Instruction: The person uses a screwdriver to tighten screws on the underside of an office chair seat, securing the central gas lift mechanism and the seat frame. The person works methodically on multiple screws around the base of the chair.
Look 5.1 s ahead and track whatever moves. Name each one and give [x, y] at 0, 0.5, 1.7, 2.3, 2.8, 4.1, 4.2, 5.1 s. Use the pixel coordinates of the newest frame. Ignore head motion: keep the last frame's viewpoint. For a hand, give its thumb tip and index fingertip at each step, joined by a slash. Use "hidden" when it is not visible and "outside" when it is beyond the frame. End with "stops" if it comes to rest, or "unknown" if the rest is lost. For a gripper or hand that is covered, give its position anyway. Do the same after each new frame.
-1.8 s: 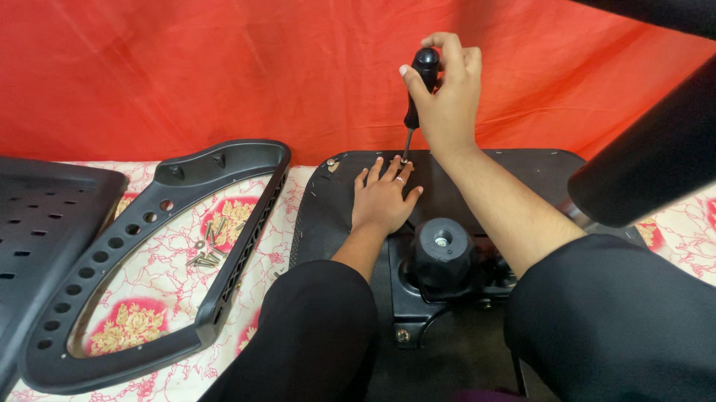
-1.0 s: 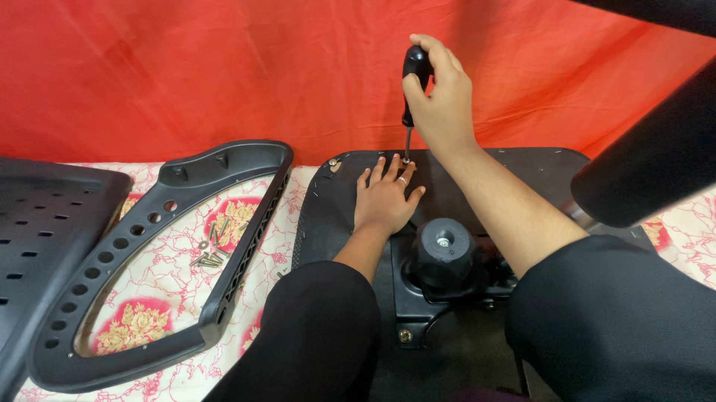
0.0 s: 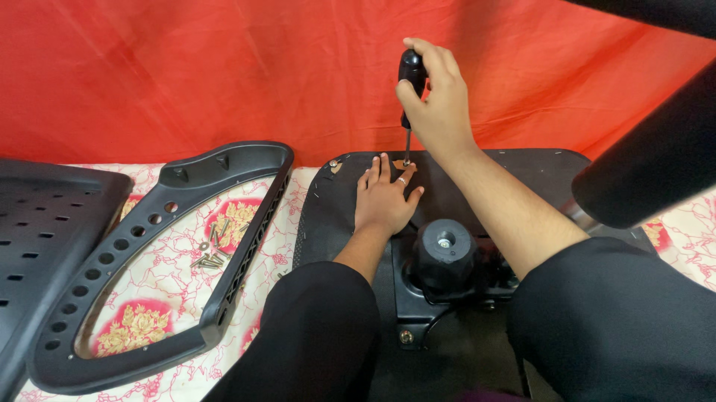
left hand: [421, 189]/[412, 165] [420, 189]/[412, 165] [404, 184]/[400, 187] [415, 183]/[404, 171] [420, 191]/[410, 165] stops
right hand: [405, 82]/[407, 42] [403, 81]/[410, 45] [413, 70]/[415, 34] [411, 78]/[411, 41] [410, 69]/[413, 41] [401, 80]/[404, 56] [401, 80]/[404, 53] [408, 74]/[414, 44]

